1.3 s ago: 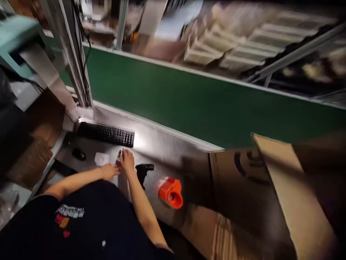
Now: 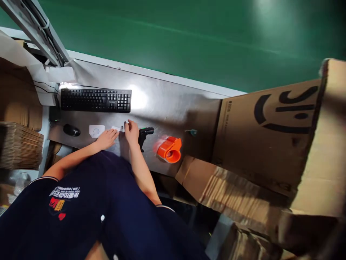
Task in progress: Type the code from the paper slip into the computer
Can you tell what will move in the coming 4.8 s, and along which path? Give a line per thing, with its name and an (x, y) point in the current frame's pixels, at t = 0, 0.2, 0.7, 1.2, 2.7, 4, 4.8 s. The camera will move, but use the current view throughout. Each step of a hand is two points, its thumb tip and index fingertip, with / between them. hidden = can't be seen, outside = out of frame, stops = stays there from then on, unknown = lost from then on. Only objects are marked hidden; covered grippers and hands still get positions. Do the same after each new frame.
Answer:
right hand: (126, 124)/(127, 120) (123, 116)/(123, 111) (116, 106)/(119, 101) (127, 112)/(128, 107) (119, 105)/(121, 101) (126, 105)/(130, 100) (117, 113)/(119, 107)

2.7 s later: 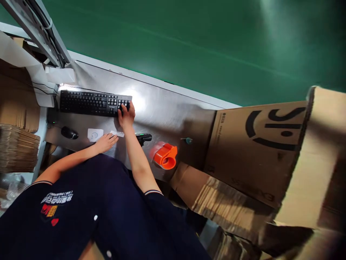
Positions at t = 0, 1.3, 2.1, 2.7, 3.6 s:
right hand: (119, 110)/(121, 106) (126, 110)/(130, 105) (117, 118)/(118, 112) (117, 115)/(118, 111) (122, 115)/(125, 109)

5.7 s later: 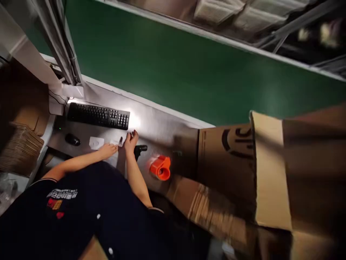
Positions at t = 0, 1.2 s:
right hand: (129, 136)/(131, 131) (120, 140)/(121, 135)

